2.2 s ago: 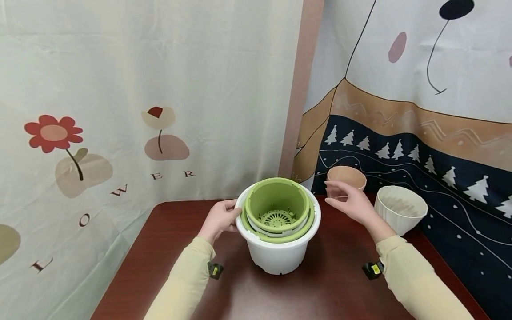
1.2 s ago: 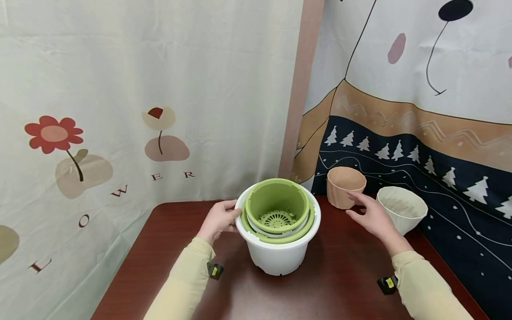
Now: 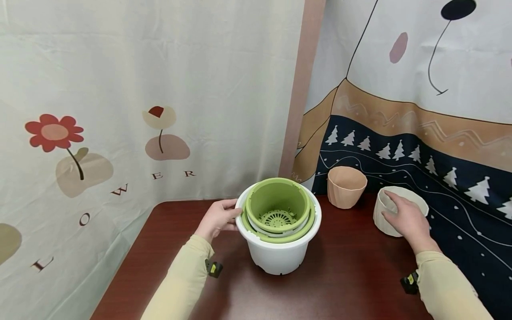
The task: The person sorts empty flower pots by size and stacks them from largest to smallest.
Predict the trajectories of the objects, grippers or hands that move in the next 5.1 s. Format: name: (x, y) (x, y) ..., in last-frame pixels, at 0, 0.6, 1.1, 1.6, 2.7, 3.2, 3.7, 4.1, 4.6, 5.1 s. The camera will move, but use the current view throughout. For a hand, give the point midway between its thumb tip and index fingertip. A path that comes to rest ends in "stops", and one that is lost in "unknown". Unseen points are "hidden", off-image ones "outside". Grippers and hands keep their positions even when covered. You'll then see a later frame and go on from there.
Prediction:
cream ribbed flower pot: (400, 211) (400, 211) (400, 211) (399, 211) (395, 203) (389, 192) (380, 185) (373, 179) (363, 172) (351, 167)
right hand: (379, 201) (387, 209) (387, 214) (390, 216) (388, 210) (385, 201) (378, 195) (371, 190) (363, 184) (352, 180)

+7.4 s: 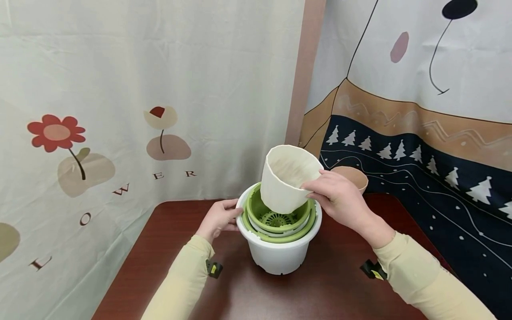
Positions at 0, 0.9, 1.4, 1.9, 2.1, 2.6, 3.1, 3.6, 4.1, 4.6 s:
cream ribbed flower pot: (290, 179) (282, 194) (280, 197) (279, 200) stops
right hand: (299, 194) (288, 210) (285, 213) (283, 215) (282, 216) (280, 218) (281, 218) (282, 218) (286, 214) (302, 208)

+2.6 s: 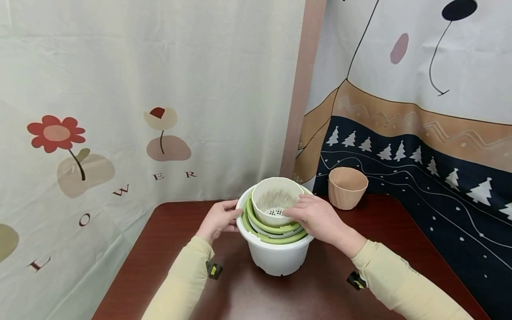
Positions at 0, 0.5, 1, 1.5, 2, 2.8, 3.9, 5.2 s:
right hand: (280, 218) (281, 219) (282, 219) (286, 215) (302, 209) (319, 207) (332, 206) (338, 197)

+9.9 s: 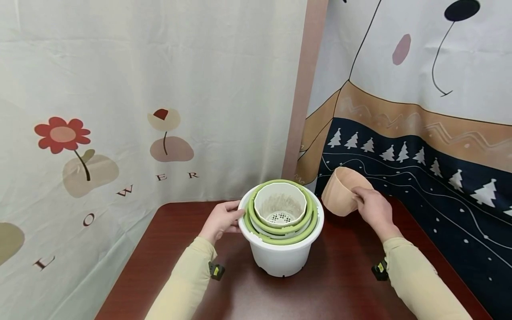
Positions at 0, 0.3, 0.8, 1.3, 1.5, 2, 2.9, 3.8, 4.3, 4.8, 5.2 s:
peach ribbed flower pot: (346, 191) (345, 189) (343, 180) (340, 173) (338, 169) (333, 162) (312, 157) (293, 172) (289, 180) (286, 188) (284, 190)
right hand: (347, 196) (347, 194) (348, 186) (346, 180) (345, 178) (342, 174) (324, 172) (305, 184) (301, 191) (298, 197) (295, 200)

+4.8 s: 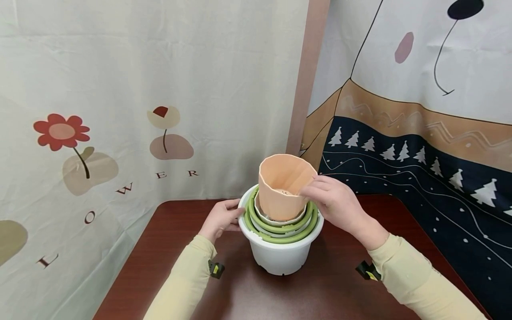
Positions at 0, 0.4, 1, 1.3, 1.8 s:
right hand: (298, 196) (295, 199) (293, 203) (291, 204) unknown

